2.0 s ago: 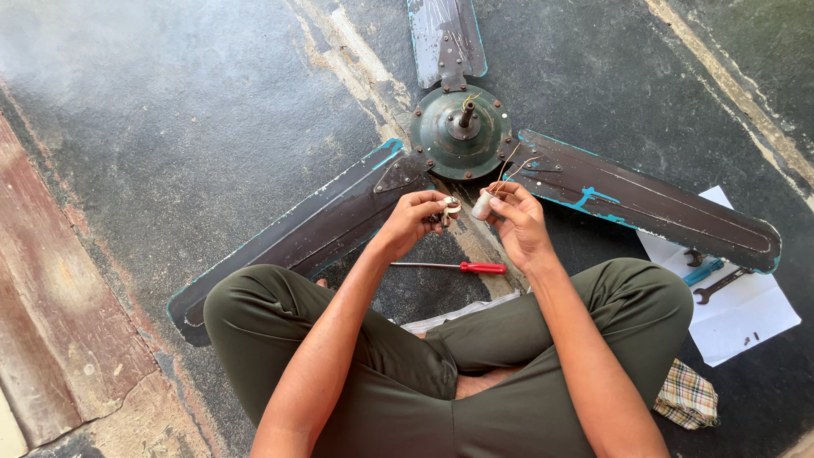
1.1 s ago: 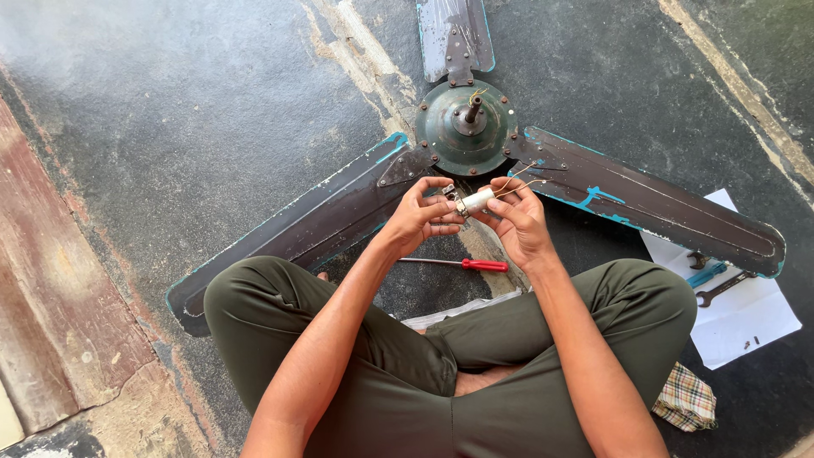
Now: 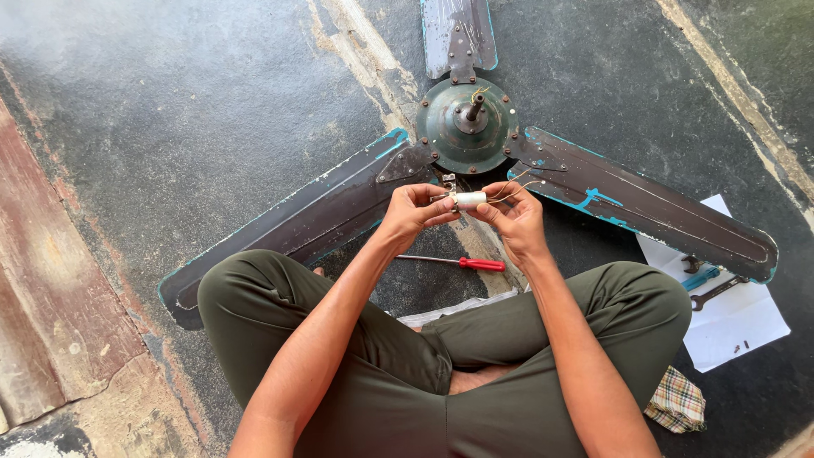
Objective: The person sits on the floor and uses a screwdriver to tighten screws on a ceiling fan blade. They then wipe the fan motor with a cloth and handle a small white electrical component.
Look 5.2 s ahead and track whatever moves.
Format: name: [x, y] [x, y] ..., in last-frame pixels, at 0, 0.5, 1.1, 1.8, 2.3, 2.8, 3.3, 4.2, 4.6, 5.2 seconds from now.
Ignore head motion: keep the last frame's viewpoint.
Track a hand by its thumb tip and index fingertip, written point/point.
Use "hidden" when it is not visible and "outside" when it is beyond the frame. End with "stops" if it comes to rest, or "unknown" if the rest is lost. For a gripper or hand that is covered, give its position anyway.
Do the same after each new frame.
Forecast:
white cylindrical capacitor with wires: [471, 200] [468, 201] [457, 185] [466, 200] [465, 205] [457, 195] [453, 191] [463, 217] stops
small capacitor holder bracket: [450, 190] [452, 191] [431, 186] [449, 192] [448, 196] [438, 190] [452, 210] [472, 233] [473, 234] [471, 242]
left hand: [449, 201]/[450, 197] [450, 198]/[452, 197] [450, 197]/[450, 174] [454, 206]/[454, 184] [456, 210]/[456, 192] [448, 198]/[445, 182] [444, 196]/[449, 197] [467, 225]/[468, 210] [469, 223]/[466, 209] [469, 226]/[468, 216]
right hand: [481, 207]/[486, 191] [477, 207]/[482, 197] [515, 179]/[522, 171] [469, 214]/[475, 193] [469, 216]/[475, 198] [478, 215]/[479, 204] [501, 202]/[499, 188] [481, 205]/[476, 208] [481, 205]/[483, 203] [488, 200]/[493, 201]

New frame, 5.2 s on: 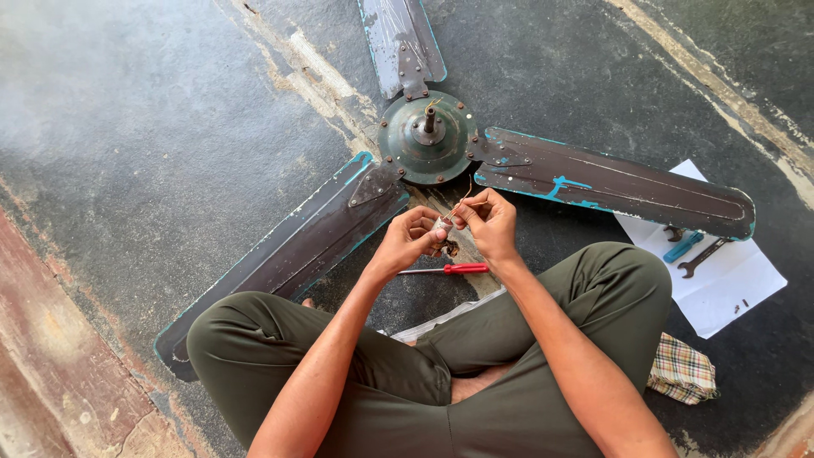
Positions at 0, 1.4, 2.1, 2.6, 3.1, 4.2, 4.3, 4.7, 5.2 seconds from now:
small capacitor holder bracket: [449, 247] [445, 252] [444, 252] [448, 257] [447, 256] [439, 260] stops
left hand: [444, 232]/[443, 222] [444, 234]/[443, 228] [442, 232]/[440, 227] [444, 235]/[444, 234] [443, 233]/[445, 232] [441, 231]/[444, 237] stops
right hand: [458, 203]/[463, 204] [480, 191]/[470, 187] [498, 187]/[480, 180] [487, 190]/[486, 188] [487, 192]/[481, 184] [469, 201]/[467, 191] [472, 201]/[471, 193] [478, 198]/[477, 192] [481, 195]/[480, 191]

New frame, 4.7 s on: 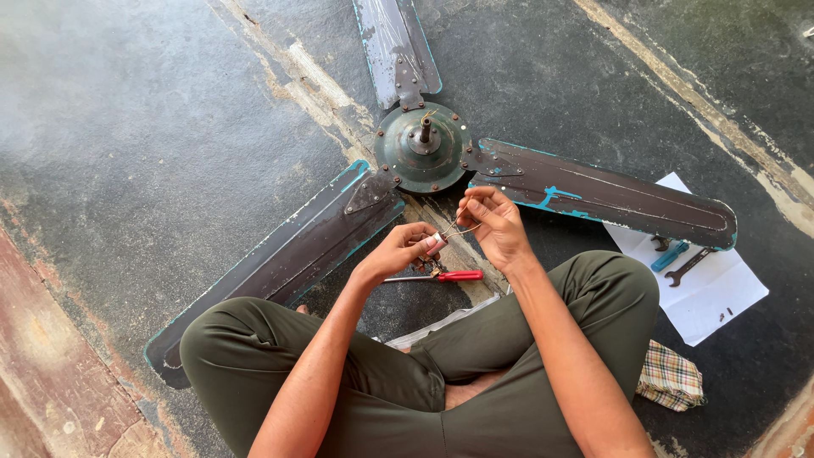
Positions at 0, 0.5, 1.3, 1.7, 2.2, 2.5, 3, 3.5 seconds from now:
small capacitor holder bracket: [432, 265] [433, 267] [434, 262] [434, 260] [433, 259] [424, 258] [419, 266] [416, 253]
right hand: [472, 204]/[471, 198] [474, 201]/[474, 197] [455, 211]/[457, 204] [457, 211]/[456, 202] [447, 223]/[446, 217] [446, 231]/[443, 224] [452, 244]/[448, 239] [444, 225]/[447, 221]

